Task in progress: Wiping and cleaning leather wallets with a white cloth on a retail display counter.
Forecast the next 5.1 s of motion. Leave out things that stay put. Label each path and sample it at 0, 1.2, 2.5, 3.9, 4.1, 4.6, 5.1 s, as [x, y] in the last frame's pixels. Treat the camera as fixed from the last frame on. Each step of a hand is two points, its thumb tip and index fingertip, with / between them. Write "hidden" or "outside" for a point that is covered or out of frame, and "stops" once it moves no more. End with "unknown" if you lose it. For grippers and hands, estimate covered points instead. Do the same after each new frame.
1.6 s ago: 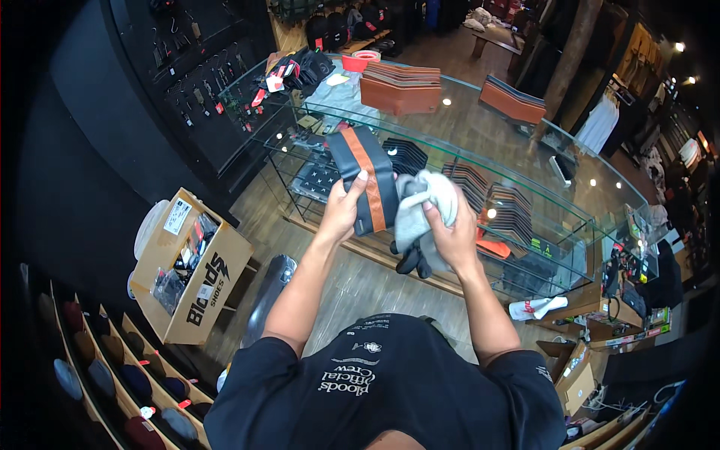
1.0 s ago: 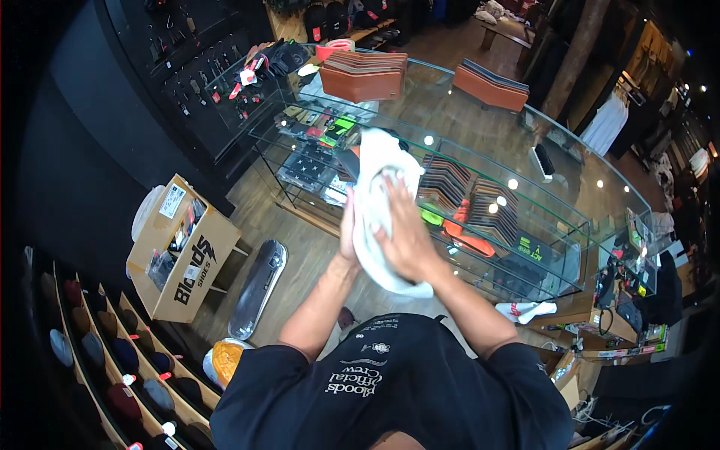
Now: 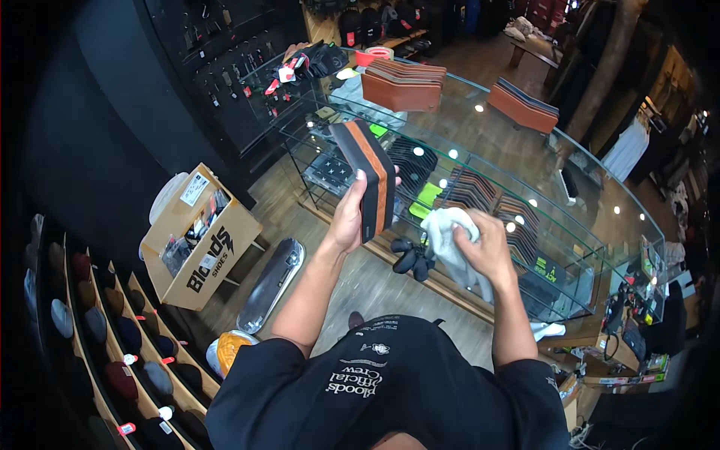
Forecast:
white cloth: [452, 242] [383, 220] [431, 207] [412, 200] [409, 217] [409, 230] [408, 217]
black wallet with tan stripe: [367, 180] [391, 149] [397, 217] [378, 181] [386, 170] [421, 163] [420, 158]
left hand: [357, 169]/[393, 165] [358, 194]/[398, 180] [396, 210]/[410, 190] [371, 179]/[397, 161] [364, 176]/[392, 164] [401, 184]/[411, 162] [380, 181]/[410, 176]
right hand: [450, 232]/[451, 221] [389, 199]/[378, 169] [418, 190]/[417, 160] [403, 194]/[403, 159] [417, 214]/[412, 185] [414, 221]/[427, 194] [408, 209]/[410, 183]

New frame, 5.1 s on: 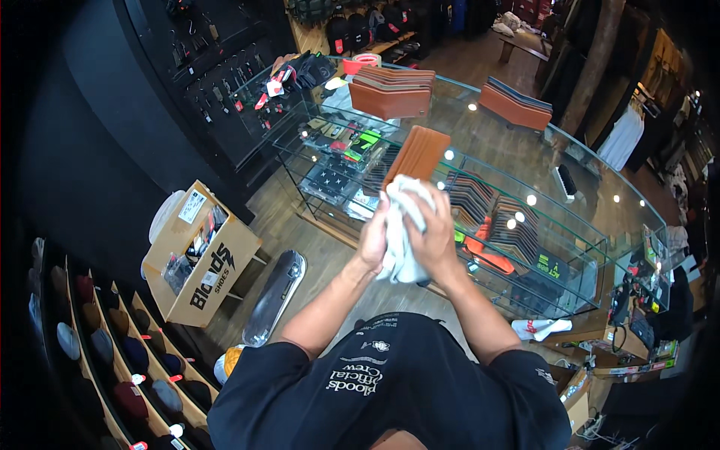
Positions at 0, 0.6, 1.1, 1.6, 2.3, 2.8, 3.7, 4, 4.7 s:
white cloth: [403, 228] [382, 234] [373, 245] [422, 171] [421, 155] [426, 153] [510, 190] [507, 188] [481, 199]
black wallet with tan stripe: [412, 166] [385, 167] [344, 149] [384, 118] [390, 110] stops
tan wallet with dark brown edge band: [514, 110] [514, 110] [514, 110] [514, 110] [514, 110] [514, 110] [514, 110] [505, 130] [452, 181]
left hand: [373, 193]/[403, 186] [354, 181]/[387, 180] [327, 150]/[348, 145] [360, 128]/[350, 110] [382, 120]/[348, 88] [381, 114]/[350, 82] [506, 132]/[514, 109] [501, 134]/[506, 119] [449, 176]/[467, 177]
right hand: [402, 220]/[402, 194] [387, 226]/[381, 203] [368, 219]/[377, 183] [428, 128]/[437, 123] [423, 120]/[444, 112] [435, 120]/[450, 117] [526, 167]/[532, 161] [521, 167]/[527, 160] [476, 175]/[486, 145]

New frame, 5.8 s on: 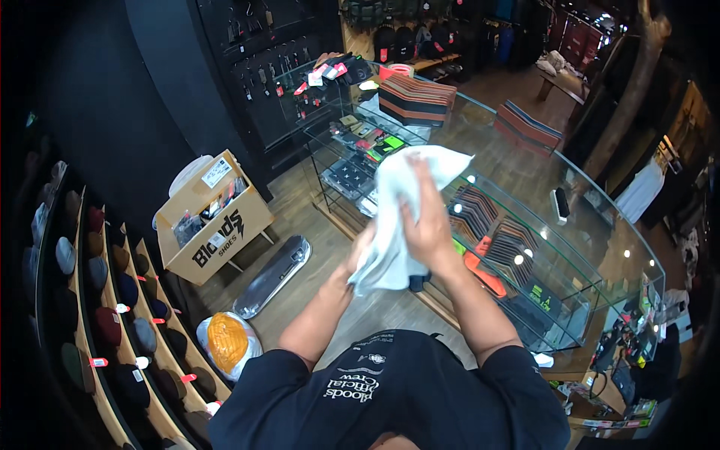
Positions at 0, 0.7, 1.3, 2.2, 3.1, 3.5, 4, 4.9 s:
white cloth: [396, 214] [432, 232] [434, 245] [414, 232] [410, 246] [404, 242] [439, 218] [387, 228]
tan wallet with dark brown edge band: hidden [402, 202] [410, 197] [381, 195] [376, 191] [351, 199] [386, 209] [384, 166]
left hand: [373, 214]/[394, 206] [382, 220]/[415, 207] [399, 215]/[423, 205] [355, 194]/[392, 173] [376, 218]/[396, 202] [337, 203]/[367, 185] [336, 201]/[322, 172] [393, 257]/[400, 224]
right hand: [394, 205]/[403, 167] [423, 210]/[434, 163] [435, 220]/[447, 178] [417, 233]/[423, 197] [406, 208]/[410, 193] [411, 212]/[403, 205] [431, 205]/[431, 186] [385, 237]/[395, 185]

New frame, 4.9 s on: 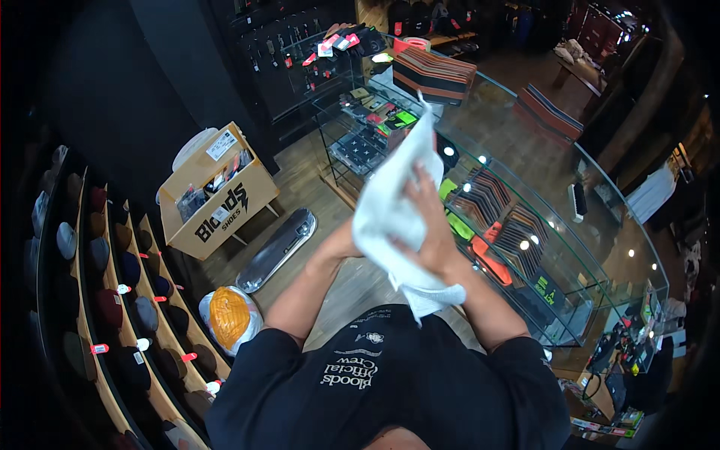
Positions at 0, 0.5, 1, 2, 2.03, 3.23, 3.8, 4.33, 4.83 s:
white cloth: [399, 214] [419, 209] [439, 224] [469, 206] [456, 199] [424, 180] [459, 140] [459, 103] [445, 158]
tan wallet with dark brown edge band: [398, 144] [397, 163] [398, 245] [434, 190] [433, 169] [388, 132] [426, 87] [425, 70] [425, 87]
left hand: [403, 243]/[412, 207] [408, 263]/[416, 213] [401, 245]/[419, 221] [423, 223]/[432, 194] [420, 221]/[431, 195] [365, 136]/[368, 121] [405, 84]/[397, 66] [417, 94]/[413, 55] [406, 84]/[415, 79]
right hand: [396, 224]/[410, 167] [408, 198]/[418, 161] [436, 188]/[433, 170] [473, 196]/[468, 180] [457, 208]/[460, 180] [443, 142]/[450, 137] [468, 104]/[481, 102] [459, 76]/[461, 64] [456, 118]/[463, 116]

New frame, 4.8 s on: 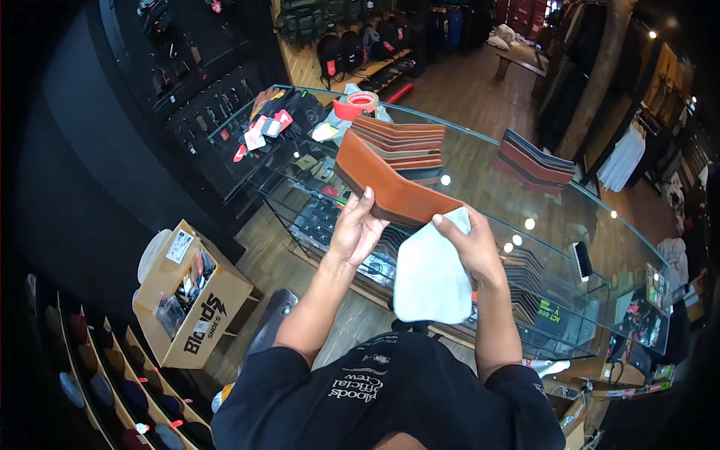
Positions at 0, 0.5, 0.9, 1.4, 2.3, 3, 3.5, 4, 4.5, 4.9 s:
white cloth: [433, 270] [427, 240] [418, 234] [523, 223] [465, 316] [249, 357] [226, 374] [218, 354] [215, 338] [206, 321]
tan wallet with dark brown edge band: [394, 189] [393, 187] [388, 179] [380, 177] stops
brown wallet with patterned center stripe: [530, 170] [530, 170] [530, 170] [531, 168] [444, 225] [262, 308] [193, 333] [187, 330] [181, 328] [177, 309]
left hand: [366, 187]/[375, 170] [368, 194]/[337, 156] [365, 186]/[342, 150] [416, 223]/[422, 192] [416, 235]/[425, 206] [244, 337]/[261, 313] [182, 350]/[203, 323] [175, 356]/[185, 328] [157, 340]/[167, 311] [166, 321]/[180, 307]
right hand: [439, 220]/[443, 206] [439, 193]/[458, 179] [434, 192]/[457, 182] [538, 191]/[555, 174] [489, 267]/[492, 251] [249, 335]/[241, 317] [228, 358]/[203, 347] [226, 360]/[203, 354] [203, 321]/[201, 307] [196, 309]/[201, 306]

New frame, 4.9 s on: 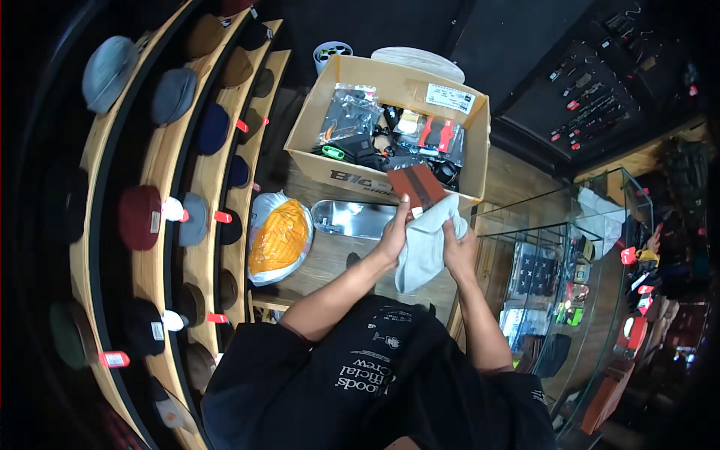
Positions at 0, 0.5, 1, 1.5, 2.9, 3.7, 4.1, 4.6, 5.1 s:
white cloth: [426, 244] [431, 210] [446, 168] [457, 187] [493, 271] [512, 414] [465, 449] [503, 420] [514, 438]
brown wallet with patterned center stripe: [416, 188] [408, 156] [415, 149] [445, 153] [498, 226] [460, 423] [497, 431] [529, 411] [516, 437]
left hand: [398, 190]/[424, 196] [405, 169]/[420, 174] [420, 161]/[436, 169] [442, 170]/[464, 180] [486, 242]/[502, 255] [467, 422]/[482, 413] [493, 427]/[512, 416] [539, 394]/[523, 411] [527, 422]/[522, 427]
right hand: [437, 225]/[438, 223] [427, 203]/[427, 197] [438, 198]/[435, 179] [453, 208]/[453, 187] [479, 272]/[503, 253] [485, 420]/[511, 411] outside/[505, 433] [507, 431]/[526, 431] [504, 438]/[532, 438]

